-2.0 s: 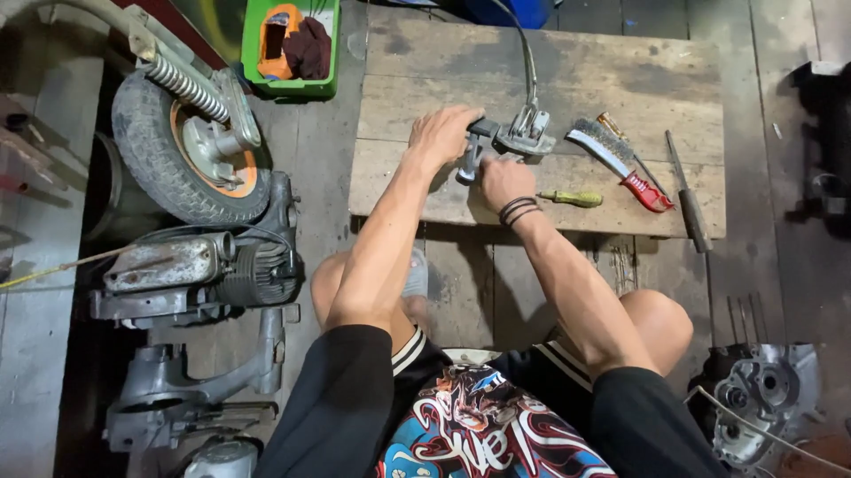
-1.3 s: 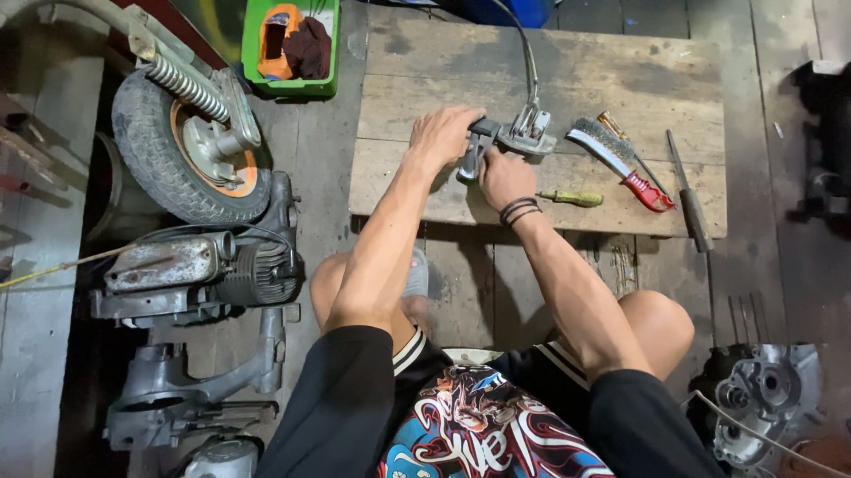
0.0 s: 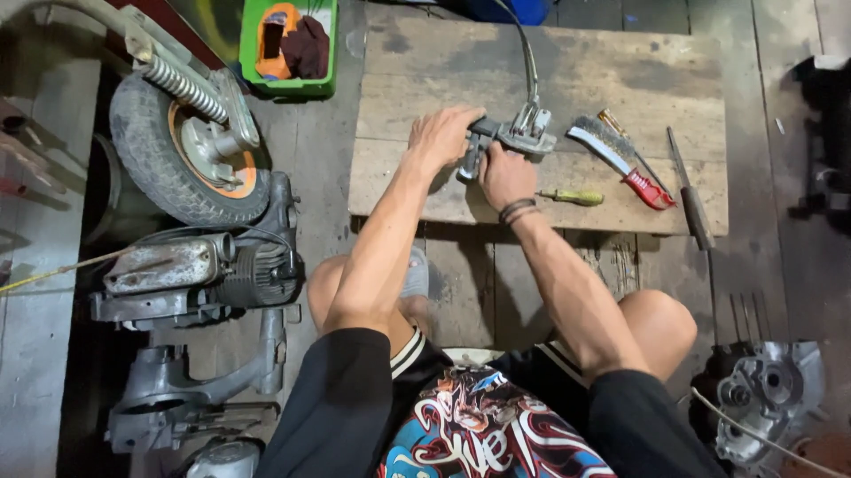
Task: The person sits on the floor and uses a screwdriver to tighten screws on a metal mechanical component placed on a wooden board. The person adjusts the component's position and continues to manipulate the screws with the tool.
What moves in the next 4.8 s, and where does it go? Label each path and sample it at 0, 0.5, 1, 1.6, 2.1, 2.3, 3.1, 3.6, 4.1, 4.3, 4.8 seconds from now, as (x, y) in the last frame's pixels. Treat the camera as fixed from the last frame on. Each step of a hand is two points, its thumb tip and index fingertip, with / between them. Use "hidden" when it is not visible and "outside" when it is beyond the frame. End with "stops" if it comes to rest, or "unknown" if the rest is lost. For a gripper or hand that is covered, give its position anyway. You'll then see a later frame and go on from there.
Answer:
right hand: (483, 155)/(491, 158) (486, 152)/(493, 157) (486, 152)/(495, 157) (488, 156)/(495, 157) (488, 151)/(496, 157) (482, 169)/(487, 171) (482, 172)/(490, 173) (482, 170)/(490, 174) (488, 150)/(495, 156) (485, 164)/(490, 164) (481, 175)/(489, 176)

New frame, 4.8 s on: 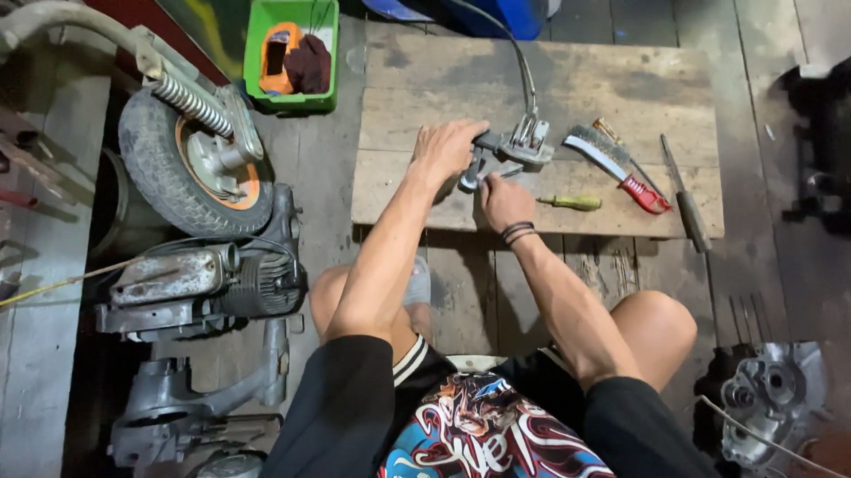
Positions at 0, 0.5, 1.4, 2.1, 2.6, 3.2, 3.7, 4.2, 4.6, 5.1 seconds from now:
right hand: (482, 185)/(490, 187) (482, 181)/(488, 182) (483, 180)/(488, 184) (491, 168)/(495, 172) (485, 181)/(491, 185) (489, 172)/(495, 173) (490, 170)/(496, 170) (488, 168)/(495, 174) (484, 181)/(492, 182) (489, 184)/(490, 186)

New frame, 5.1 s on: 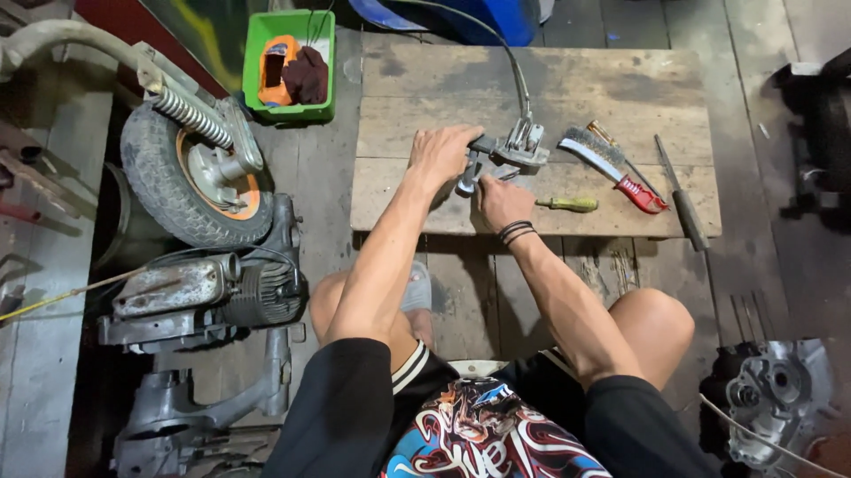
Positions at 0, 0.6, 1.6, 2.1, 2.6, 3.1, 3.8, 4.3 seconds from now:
right hand: (486, 188)/(487, 190) (532, 155)/(536, 154) (481, 191)/(484, 202) (478, 189)/(483, 202) (485, 175)/(487, 188) (485, 179)/(485, 189) (487, 164)/(485, 178) (481, 187)/(480, 199)

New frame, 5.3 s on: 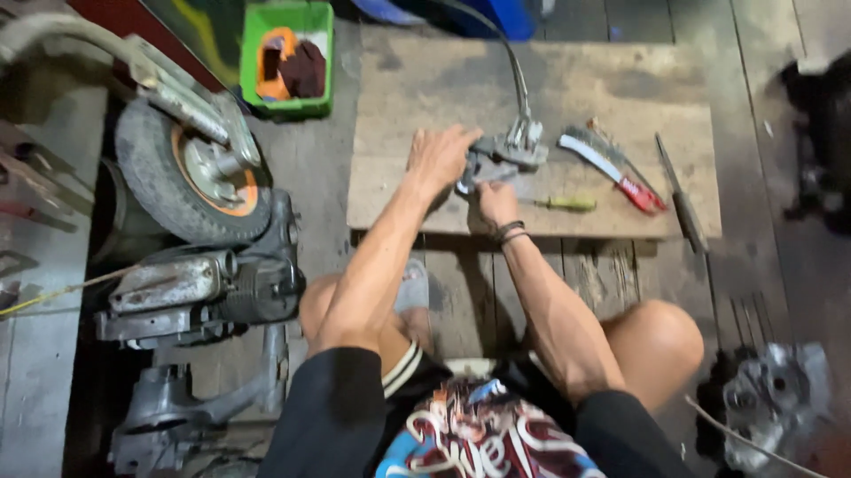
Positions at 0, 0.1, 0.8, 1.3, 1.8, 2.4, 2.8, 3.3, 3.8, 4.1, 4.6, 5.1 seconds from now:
left hand: (461, 151)/(482, 134) (462, 154)/(481, 132) (463, 156)/(482, 132) (462, 156)/(480, 133) (463, 157)/(482, 132) (465, 158)/(481, 133) (466, 156)/(481, 132) (464, 156)/(483, 133) (464, 158)/(484, 133) (470, 158)/(487, 133) (514, 145)/(493, 141) (490, 154)/(477, 156)
right hand: (479, 182)/(478, 192) (485, 165)/(481, 175) (482, 172)/(480, 184) (482, 173)/(479, 180) (479, 186)/(475, 195) (478, 178)/(478, 190) (480, 182)/(479, 191) (480, 173)/(479, 182) (485, 159)/(480, 169) (486, 182)/(490, 191) (617, 141)/(619, 143) (624, 154)/(624, 158)

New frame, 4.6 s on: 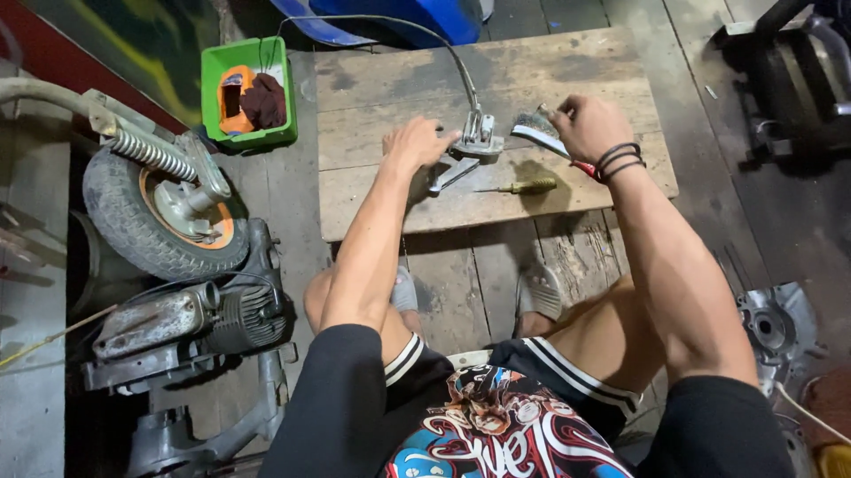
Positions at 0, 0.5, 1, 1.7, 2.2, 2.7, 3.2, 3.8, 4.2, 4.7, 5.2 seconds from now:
metal brake pedal assembly with cable: (471, 146) (466, 149) (448, 154) (460, 164) (471, 155) (462, 153) (458, 140) (474, 123) (466, 137) (456, 145) (432, 147)
left hand: (458, 134)/(441, 135) (442, 148)/(431, 153) (413, 161)/(415, 164) (450, 171)/(437, 167) (465, 205)/(467, 179) (462, 200)/(469, 195) (458, 176)/(459, 175) (459, 168)/(449, 143) (440, 180)/(430, 159) (423, 186)/(423, 157) (391, 206)/(398, 180)
right hand: (552, 116)/(557, 118) (566, 129)/(568, 133) (552, 123)/(553, 130) (555, 123)/(555, 131) (558, 123)/(558, 128) (555, 117)/(560, 128) (555, 115)/(560, 125) (553, 116)/(557, 125) (553, 121)/(555, 126) (562, 129)/(555, 127) (552, 136)/(547, 129)

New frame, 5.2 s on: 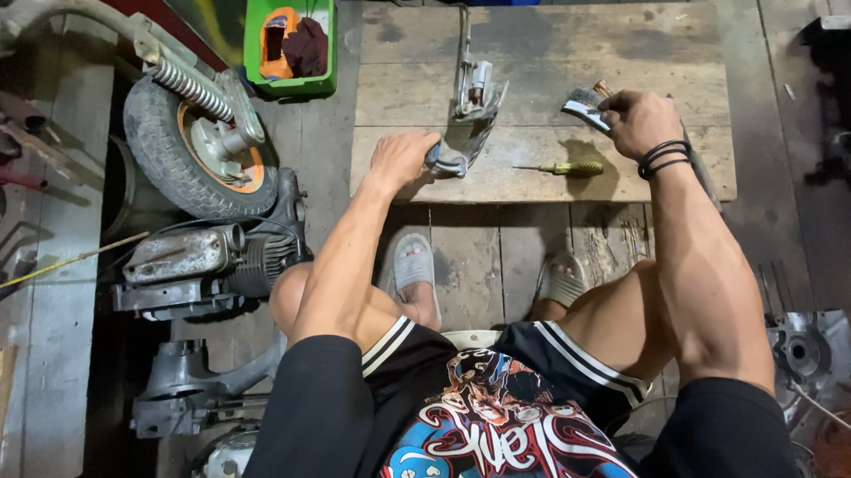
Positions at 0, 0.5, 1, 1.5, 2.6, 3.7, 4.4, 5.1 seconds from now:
left hand: (423, 170)/(434, 144) (432, 191)/(439, 170) stops
right hand: (606, 116)/(602, 107) (573, 145)/(571, 137) (475, 174)/(483, 171) (477, 170)/(475, 166) (463, 175)/(467, 174) (462, 176)/(466, 173) (455, 178)/(457, 175) (460, 178)/(466, 176)

